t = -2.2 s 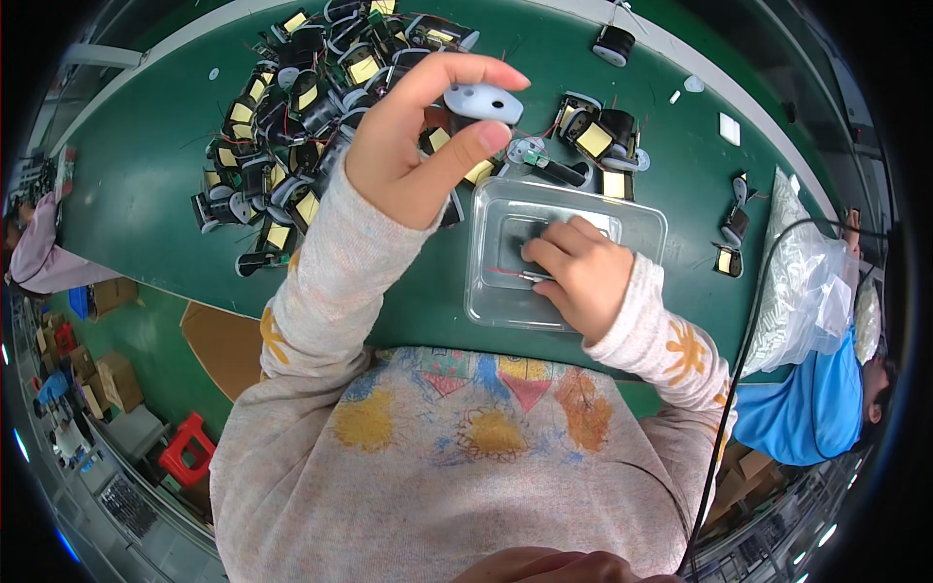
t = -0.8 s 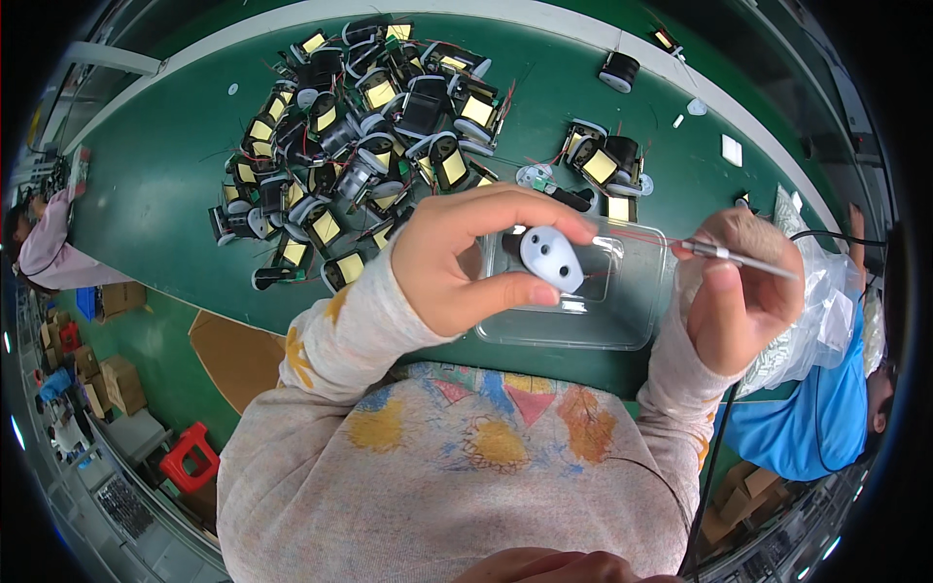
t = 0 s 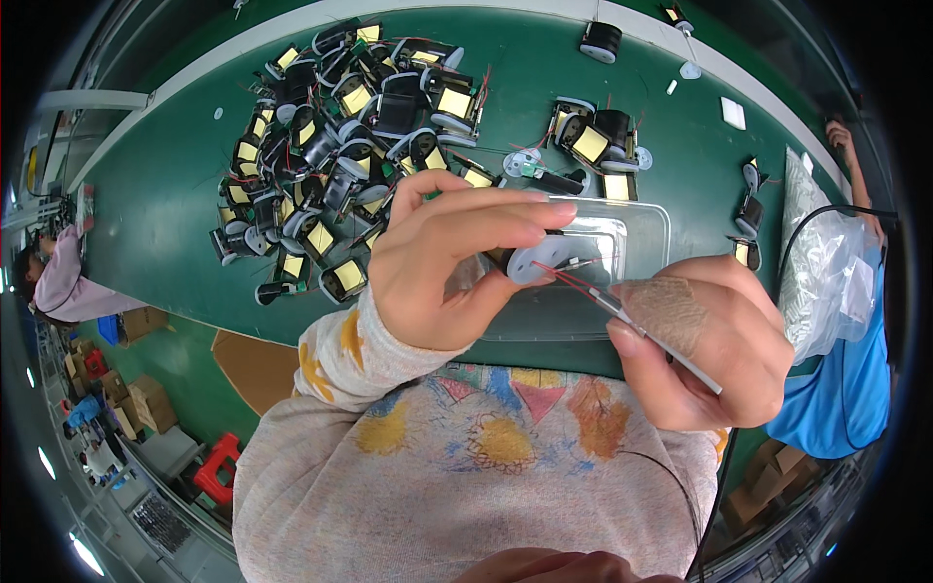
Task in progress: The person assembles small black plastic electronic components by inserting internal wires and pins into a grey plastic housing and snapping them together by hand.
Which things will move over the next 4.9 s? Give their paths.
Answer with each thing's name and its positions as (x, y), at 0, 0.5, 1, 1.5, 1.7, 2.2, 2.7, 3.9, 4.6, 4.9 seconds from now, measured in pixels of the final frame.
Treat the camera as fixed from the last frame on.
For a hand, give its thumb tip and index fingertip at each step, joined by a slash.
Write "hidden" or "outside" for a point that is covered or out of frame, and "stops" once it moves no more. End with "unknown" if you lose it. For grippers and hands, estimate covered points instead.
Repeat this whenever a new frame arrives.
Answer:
black component with grey end cap: (531, 259) (529, 254) (527, 255) (523, 252) (524, 252) (520, 249) (519, 247) (514, 254) (513, 250) (515, 247)
grey pin with red wires: (636, 326) (626, 334) (612, 341) (607, 334) (604, 337) (604, 319) (594, 323) (583, 300) (578, 285) (573, 284)
left hand: (541, 261)/(524, 223) (518, 240)/(528, 224) (529, 248)/(519, 220) (527, 252)/(510, 217) (530, 251)/(512, 216) (535, 255)/(515, 211) (533, 248)/(518, 216) (531, 267)/(510, 219) (525, 253)/(512, 220) (527, 249)/(519, 216)
right hand: (628, 323)/(653, 302) (623, 323)/(642, 298) (614, 322)/(638, 305) (608, 336)/(626, 306) (606, 341)/(621, 311) (616, 343)/(625, 296) (612, 347)/(621, 297) (612, 353)/(608, 300) (617, 355)/(610, 290) (609, 355)/(602, 293)

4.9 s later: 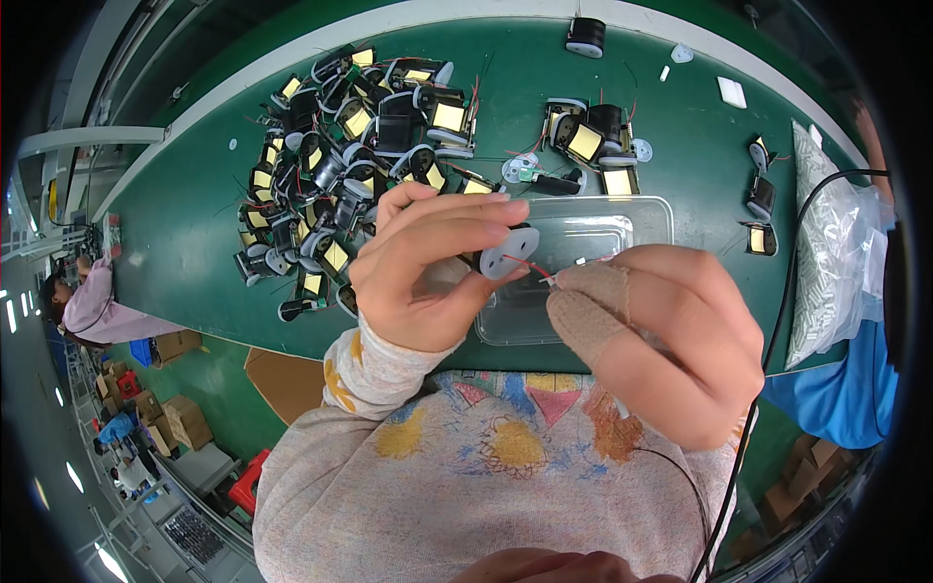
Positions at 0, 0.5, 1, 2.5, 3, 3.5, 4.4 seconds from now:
black component with grey end cap: (503, 252) (481, 277) (489, 272) (494, 273) (489, 273) (488, 265) (490, 258)
grey pin with red wires: (555, 284) (545, 344) (567, 337) (541, 346) (543, 326) (515, 326) (512, 324)
left hand: (519, 253)/(500, 222) (536, 295)/(501, 236) (536, 285)/(497, 235) (529, 277)/(498, 241) (535, 281)/(502, 237) (523, 271)/(484, 233) (517, 272)/(471, 233)
right hand: (603, 354)/(579, 290) (584, 339)/(592, 317) (602, 333)/(607, 306) (583, 355)/(578, 329) (584, 338)/(587, 317) (559, 335)/(566, 324) (545, 359)/(546, 346)

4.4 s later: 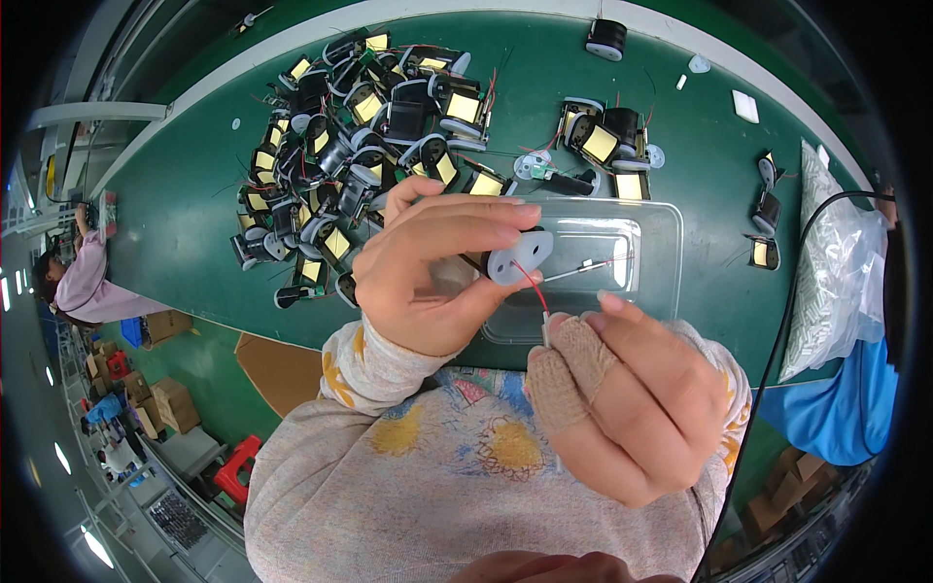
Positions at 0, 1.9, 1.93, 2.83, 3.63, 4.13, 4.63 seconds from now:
black component with grey end cap: (513, 257) outside outside outside stops
grey pin with red wires: (548, 329) outside outside outside stops
grey pin with red wires: (580, 268) (580, 268) (580, 268) (569, 273) (688, 81) (742, 203) (694, 198)
black component with grey end cap: hidden hidden hidden hidden (497, 125) (558, 194) (565, 220)
left hand: (528, 270)/(488, 229) (540, 325)/(537, 285) (532, 326)/(529, 299) (425, 44)/(427, 34) (506, 139)/(468, 80) (562, 221)/(544, 136) (572, 240)/(561, 173)
right hand: (557, 362)/(562, 349) outside outside (612, 264)/(601, 243) (681, 109)/(658, 68) (708, 228)/(737, 190) (669, 223)/(711, 188)

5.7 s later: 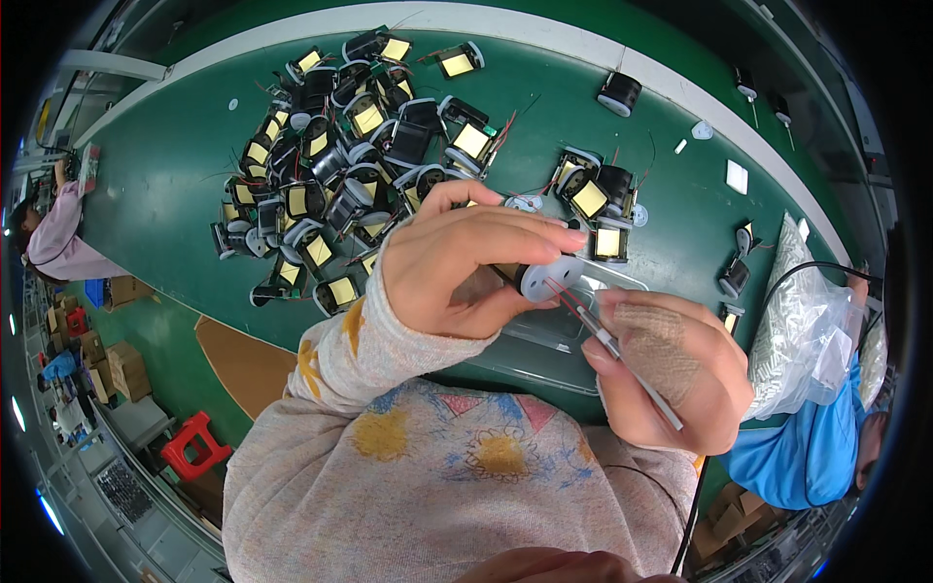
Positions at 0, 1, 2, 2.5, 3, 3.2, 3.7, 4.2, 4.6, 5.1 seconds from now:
grey pin with red wires: (615, 351) (590, 286) (640, 40) stops
black component with grey end cap: (542, 275) (531, 282) (664, 41) stops
clear plastic tub: (554, 324) (554, 324) (554, 324) (577, 311) hidden hidden hidden hidden hidden hidden
left hand: (542, 287)/(543, 247) (533, 300)/(520, 275) (504, 97)/(498, 56) (496, 378)/(478, 366) unknown
right hand: (590, 334)/(632, 321) (596, 304)/(590, 268) (622, 252)/(659, 191) (657, 261)/(667, 222) (654, 238)/(659, 216) (650, 243)/(651, 225) (653, 249)/(652, 237) (652, 257)/(649, 247) stops

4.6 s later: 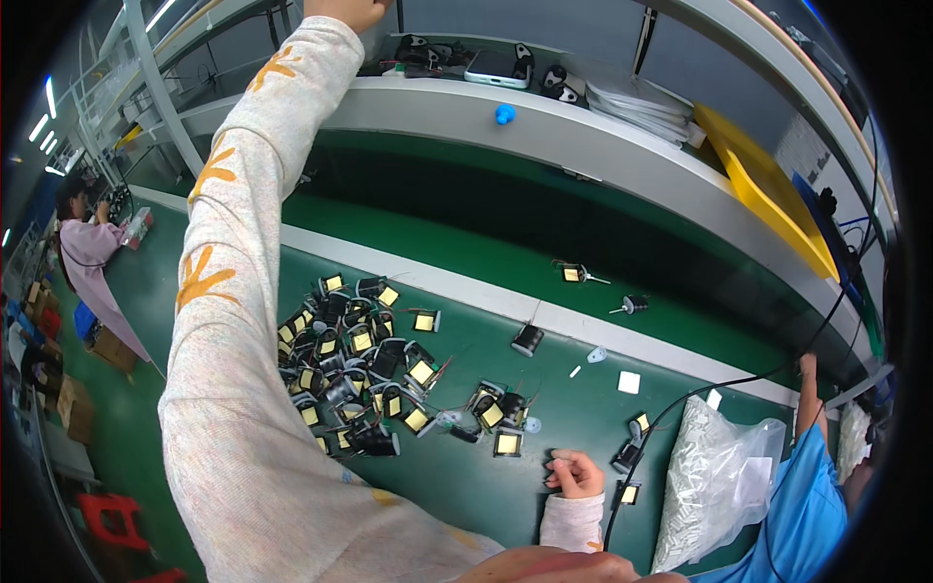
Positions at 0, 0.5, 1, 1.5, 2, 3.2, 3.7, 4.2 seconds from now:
clear plastic tub: hidden hidden (386, 49) (368, 47) (340, 46) stops
clear tub of red-wired pins: hidden hidden hidden hidden outside (518, 515) (501, 528) (485, 543)
clear plastic lid: hidden hidden hidden hidden outside (527, 500) (508, 518) (480, 529)
left hand: (371, 4)/(355, 1) outside (373, 20)/(359, 5) outside (594, 43)/outside (559, 481)/(556, 462) (561, 499)/(556, 489) (568, 518)/(559, 507)
right hand: (556, 458)/(556, 450) (559, 459)/(559, 451) (558, 457)/(557, 449) (560, 453)/(561, 442) (576, 455)/(593, 425) (736, 318)/(730, 303) (712, 346)/(705, 331) (582, 458)/(577, 435)

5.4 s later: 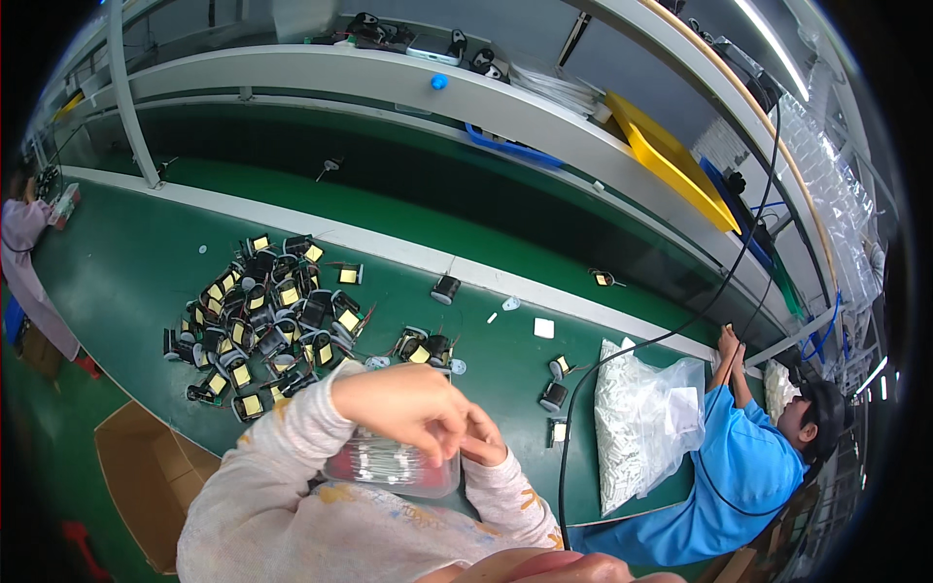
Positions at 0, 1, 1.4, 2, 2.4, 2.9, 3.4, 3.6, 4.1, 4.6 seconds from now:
clear tub of red-wired pins: (391, 458) (406, 437) (412, 438) (419, 468) (397, 457) (364, 446) stops
clear plastic lid: (394, 449) (452, 164) (557, 83) hidden hidden hidden hidden hidden hidden hidden
black component with grey end cap: hidden hidden hidden (333, 341) (333, 341) (333, 341) (388, 316) (365, 294) (362, 331) (336, 351)
left hand: (432, 459)/(438, 447) (413, 98)/(412, 72) (545, 52)/(558, 48) (374, 255)/(389, 222) (310, 422)/(311, 383) (325, 357)/(342, 333) (372, 322)/(373, 299) (367, 321)/(371, 282) (353, 358)/(353, 327) (344, 361)/(326, 335)
right hand: (472, 426)/(446, 400) (461, 454)/(455, 390) (464, 461)/(461, 392) (471, 477)/(462, 436) (462, 444)/(448, 422) (429, 427)/(421, 406) (426, 420)/(425, 386) (404, 416)/(384, 396) (390, 426)/(365, 408) (395, 421)/(389, 406)

